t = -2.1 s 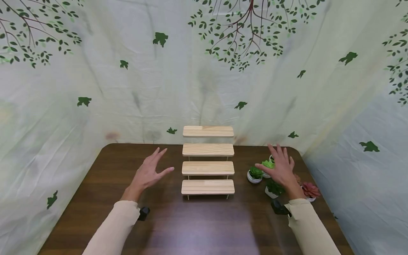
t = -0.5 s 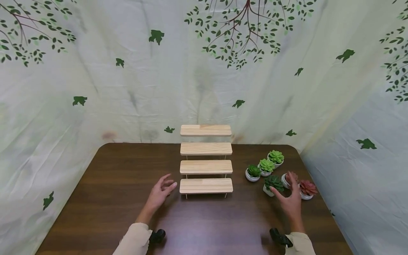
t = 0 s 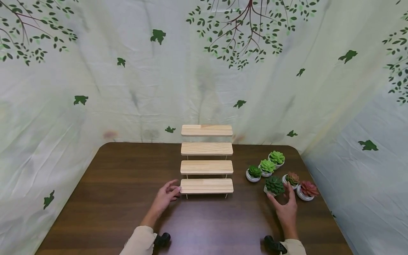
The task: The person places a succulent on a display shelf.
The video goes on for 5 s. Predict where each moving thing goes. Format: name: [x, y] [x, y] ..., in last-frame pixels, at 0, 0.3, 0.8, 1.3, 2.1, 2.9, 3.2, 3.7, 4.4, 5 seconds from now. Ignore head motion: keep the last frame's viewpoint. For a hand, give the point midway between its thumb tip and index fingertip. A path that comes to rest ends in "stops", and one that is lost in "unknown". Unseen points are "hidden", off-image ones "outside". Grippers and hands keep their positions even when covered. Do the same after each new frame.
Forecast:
dark green succulent in square white pot: [273, 187] [273, 187] [273, 187] [274, 187] [271, 182] [256, 165] [248, 161] [240, 151] [227, 138] [212, 127]
right hand: [273, 187] [271, 189] [271, 188] [269, 188] [268, 184] [252, 167] [244, 162] [236, 153] [223, 140] [208, 128]

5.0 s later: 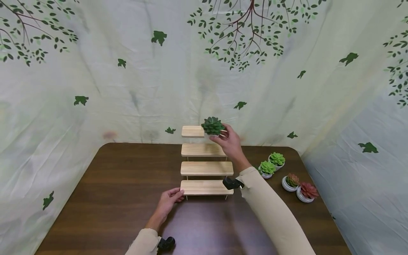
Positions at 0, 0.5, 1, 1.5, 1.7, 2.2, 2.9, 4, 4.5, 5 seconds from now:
dark green succulent in square white pot: [212, 128] [202, 122] [194, 124] [193, 123] [191, 123] stops
right hand: [209, 130] [198, 124] [191, 125] [188, 124] [188, 124] [186, 124] [192, 122] [227, 130] [244, 141] [254, 160]

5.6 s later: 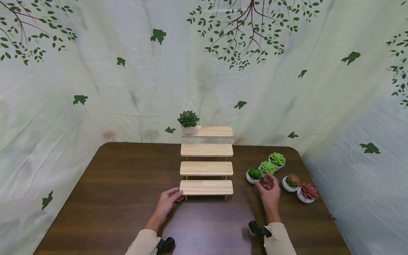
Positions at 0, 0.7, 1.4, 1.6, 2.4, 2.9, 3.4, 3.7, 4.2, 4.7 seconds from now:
green succulent in round white pot: [254, 175] [254, 174] [252, 174] [252, 175] [254, 176] [254, 173] [253, 159] [252, 151] [244, 137] [233, 129]
right hand: [255, 176] [250, 178] [246, 177] [246, 178] [248, 178] [247, 174] [247, 161] [246, 152] [237, 139] [226, 132]

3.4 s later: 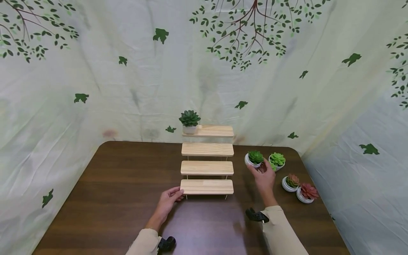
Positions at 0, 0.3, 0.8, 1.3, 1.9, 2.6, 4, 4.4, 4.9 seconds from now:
green succulent in round white pot: [254, 159] [253, 150] [245, 137] [234, 129] [221, 124] [209, 125] stops
right hand: [248, 161] [247, 152] [238, 139] [227, 132] [214, 127] [204, 126] [224, 124] [243, 130] [263, 148]

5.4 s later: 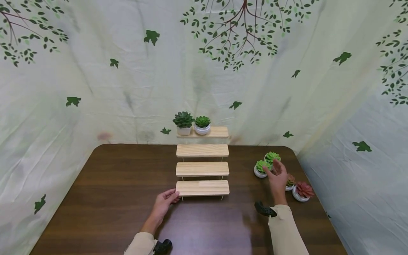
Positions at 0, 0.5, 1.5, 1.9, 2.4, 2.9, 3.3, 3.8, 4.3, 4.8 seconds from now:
light green succulent in round white pot: [261, 169] [261, 169] [262, 168] [262, 169] [258, 168] [252, 157] [247, 150] [242, 139] [233, 128] [225, 125]
right hand: [263, 162] [260, 172] [255, 171] [255, 171] [251, 168] [245, 158] [240, 151] [235, 140] [225, 131] [218, 128]

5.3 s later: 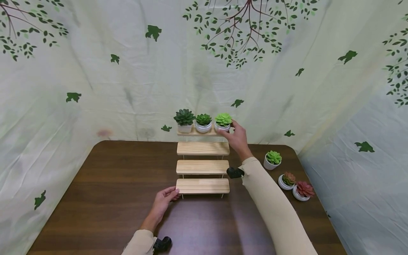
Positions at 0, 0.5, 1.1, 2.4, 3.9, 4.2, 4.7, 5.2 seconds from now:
right hand: [216, 125] [215, 124] [220, 125] [276, 150] [303, 188] [299, 189] [294, 188] [294, 189]

